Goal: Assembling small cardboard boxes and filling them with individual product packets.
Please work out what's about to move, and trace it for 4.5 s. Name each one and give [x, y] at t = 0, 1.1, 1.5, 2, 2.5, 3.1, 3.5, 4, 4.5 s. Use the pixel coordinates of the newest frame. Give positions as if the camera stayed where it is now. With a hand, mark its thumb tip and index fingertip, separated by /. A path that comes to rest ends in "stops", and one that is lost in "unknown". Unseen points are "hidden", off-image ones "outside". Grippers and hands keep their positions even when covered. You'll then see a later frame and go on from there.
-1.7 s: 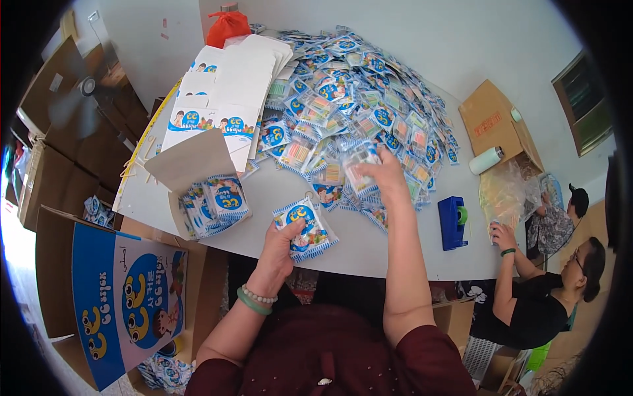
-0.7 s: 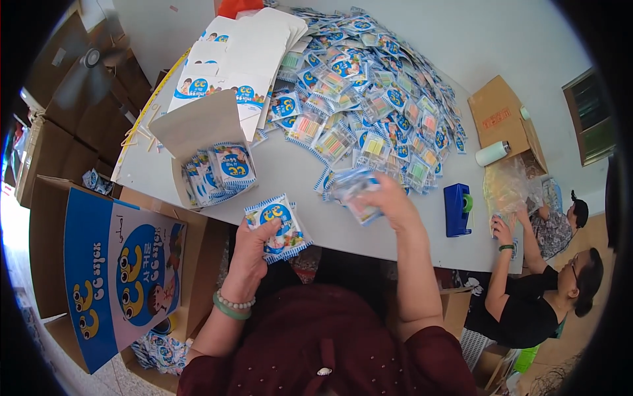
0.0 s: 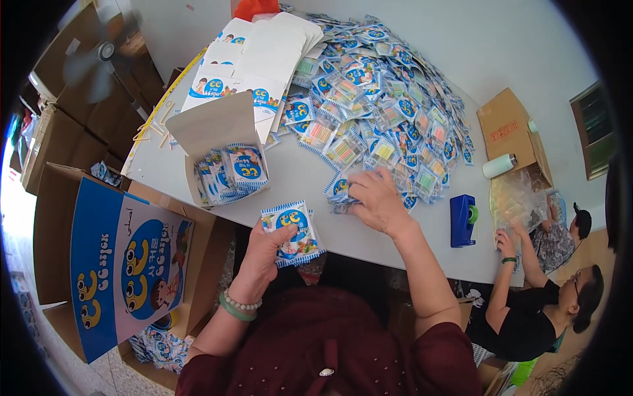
small printed cardboard box: [226, 168] [226, 168] [226, 163] [232, 161] [234, 160] [261, 166] [272, 171] [272, 171] [264, 168]
stack of blue candy packets: [292, 234] [220, 160] [233, 156] [252, 149] [250, 151] [274, 164] [286, 165] [289, 168] [282, 161]
left hand: [296, 227]/[290, 212] [217, 155]/[206, 141] [233, 155]/[194, 136] [236, 159]/[207, 149] [227, 172]/[222, 168] [251, 165]/[236, 147] [288, 200]/[289, 170] [294, 201]/[294, 182] [294, 192]/[289, 176]
right hand: [357, 209]/[356, 195] [227, 151]/[233, 142] [244, 155]/[255, 138] [250, 180]/[247, 152] [252, 180]/[258, 167] [279, 149]/[275, 138] [294, 162]/[295, 151] [305, 153]/[295, 146] [303, 156]/[295, 149]

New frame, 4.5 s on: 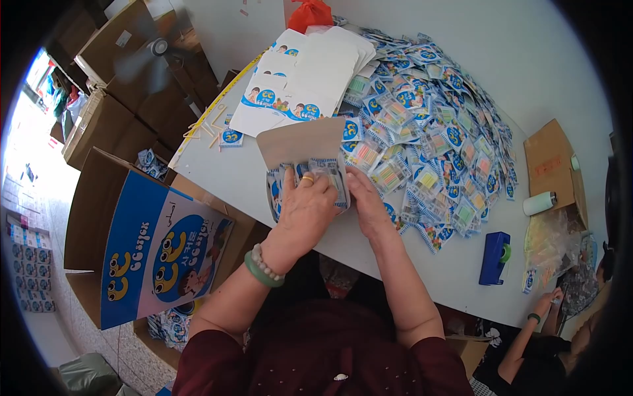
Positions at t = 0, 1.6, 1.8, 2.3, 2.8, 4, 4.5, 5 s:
small printed cardboard box: [308, 182] [314, 193] [315, 195] [314, 196] [313, 196] stops
left hand: [333, 210]/[331, 194] [284, 185]/[297, 173] [278, 221]/[301, 184] [297, 220]/[311, 191] [306, 220]/[310, 190] [298, 220]/[306, 202] stops
right hand: [347, 176]/[341, 167] [334, 189]/[330, 180] [335, 188]/[331, 180] [344, 219]/[328, 189] [333, 222]/[326, 193] [337, 219]/[327, 204] [345, 220]/[331, 206] [340, 218]/[334, 205]

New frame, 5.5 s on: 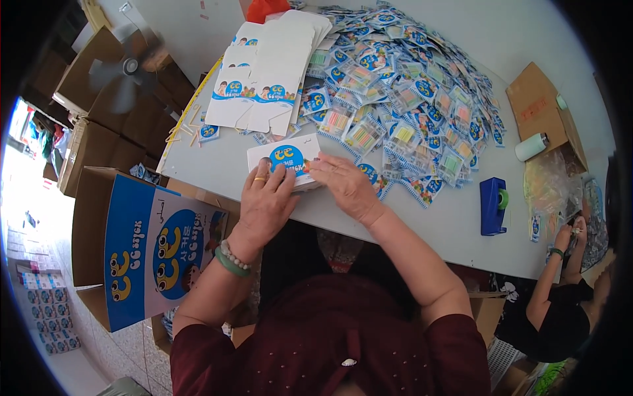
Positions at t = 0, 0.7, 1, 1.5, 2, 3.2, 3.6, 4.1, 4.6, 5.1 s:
small printed cardboard box: [285, 162] [287, 156] [279, 156] [281, 155] [285, 155] [288, 156] [284, 153] [291, 149] [73, 209] [142, 235]
large blue printed carton: [150, 246] [150, 246] [150, 246] [150, 246] [150, 246] [150, 246] [150, 246] [150, 246] [150, 246] [140, 261]
strip of clear tape: hidden hidden hidden [496, 215] [489, 235] [306, 177] [297, 174] hidden hidden hidden
left hand: [293, 197]/[295, 170] [290, 186]/[291, 157] [284, 174]/[278, 151] [289, 173]/[282, 151] [286, 175]/[284, 151] [292, 185]/[294, 170] [294, 183]/[293, 171] [305, 173]/[289, 128] [88, 230]/[56, 188] [146, 242]/[132, 210]
right hand: [327, 181]/[315, 172] [323, 180]/[316, 166] [486, 215]/[492, 210] [498, 220]/[497, 220] [493, 238]/[494, 233] [304, 175]/[304, 182] [302, 177]/[308, 186] [320, 181]/[318, 182] [164, 191]/[128, 176] [154, 232]/[146, 233]

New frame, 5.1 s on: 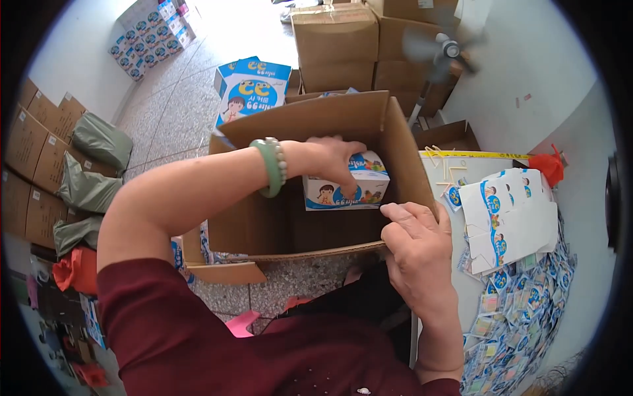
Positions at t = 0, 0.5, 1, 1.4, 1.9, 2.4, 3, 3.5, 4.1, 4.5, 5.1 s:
small printed cardboard box: [345, 180] [306, 207] [309, 212] hidden hidden hidden hidden hidden hidden hidden hidden
small printed cardboard box: [514, 236] [514, 236] [514, 236] [514, 236] [504, 229] [514, 260] [448, 318] [457, 309] [486, 322] [469, 326] [449, 329]
large blue printed carton: [312, 183] [320, 196] [326, 194] [346, 170] [331, 199] [334, 203] stops
left hand: [348, 196]/[359, 151] [303, 228]/[320, 199] [309, 224]/[318, 211] [337, 219]/[345, 212] [386, 155]/[389, 145] [419, 290]/[422, 276] [407, 339]/[427, 321] [414, 293]/[423, 287] [466, 301]/[486, 273] [477, 298]/[490, 275] [456, 305]/[470, 283]
right hand: [397, 241]/[397, 238] [392, 265]/[394, 264] [394, 265]/[398, 263] [430, 264]/[441, 243] [489, 249]/[498, 260] [522, 292]/[519, 293] [460, 343]/[463, 342] [471, 355]/[478, 343] [490, 355]/[500, 341] [488, 352]/[496, 337] [470, 351]/[477, 338]

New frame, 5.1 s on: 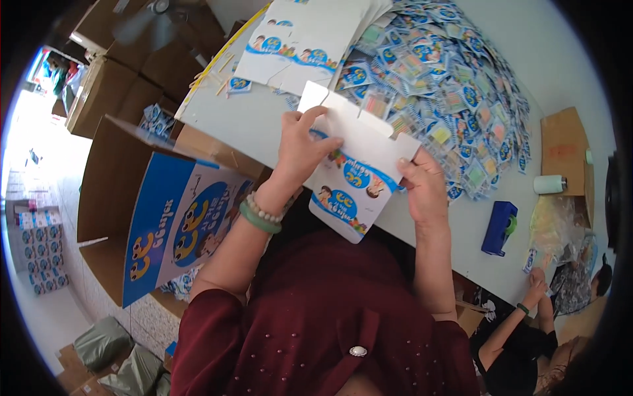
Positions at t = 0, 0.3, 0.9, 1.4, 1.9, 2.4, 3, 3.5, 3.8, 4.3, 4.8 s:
small printed cardboard box: [356, 166] [362, 167] [354, 164] [380, 116] [334, 141] [343, 145] [355, 153] [342, 163] [343, 166] [342, 169] [346, 178]
left hand: [336, 142]/[323, 113] [342, 143]/[336, 128] [341, 153]/[327, 144] [328, 163]/[318, 159] [308, 164]/[297, 166] [315, 161]/[317, 135] [310, 166]/[317, 143] [316, 138]/[319, 122] [326, 144]/[323, 119] [326, 142]/[322, 132] [329, 145]/[324, 135]
right hand: [402, 160]/[394, 142] [401, 168]/[392, 152] [393, 208]/[387, 168] [405, 169]/[407, 146] [364, 177]/[371, 162] [359, 182]/[360, 168] [378, 151]/[387, 129] [366, 169]/[357, 151] [352, 160]/[358, 134] [358, 168]/[356, 137] [359, 169]/[351, 140]

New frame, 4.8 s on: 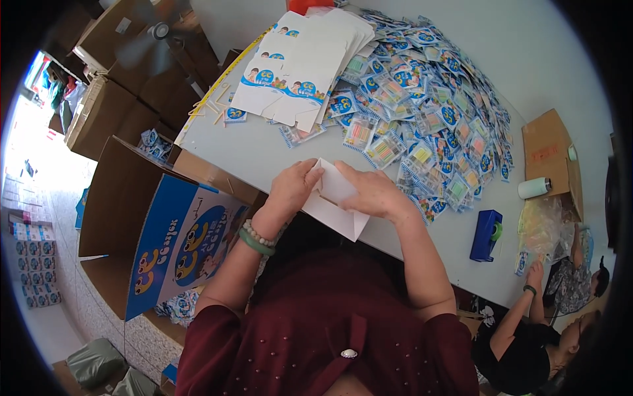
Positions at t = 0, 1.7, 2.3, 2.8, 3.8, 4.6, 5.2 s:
small printed cardboard box: [334, 200] [318, 196] [334, 174] [338, 179] [251, 148] stops
blue candy packet: hidden hidden [385, 190] [385, 190] [377, 189] [299, 184] [304, 184]
blue candy packet: hidden hidden hidden hidden [357, 131] [329, 132] [326, 162]
left hand: [319, 171]/[314, 162] [274, 182]/[288, 167] [285, 188]/[279, 173] [313, 187]/[304, 166] [295, 202]/[288, 189] [302, 182]/[300, 175] [306, 184]/[305, 176]
right hand: [346, 191]/[339, 165] [331, 229]/[310, 178] [341, 216]/[328, 208] [338, 184]/[333, 182] [379, 199]/[385, 190] [326, 131]/[324, 129] [346, 130]/[340, 117]

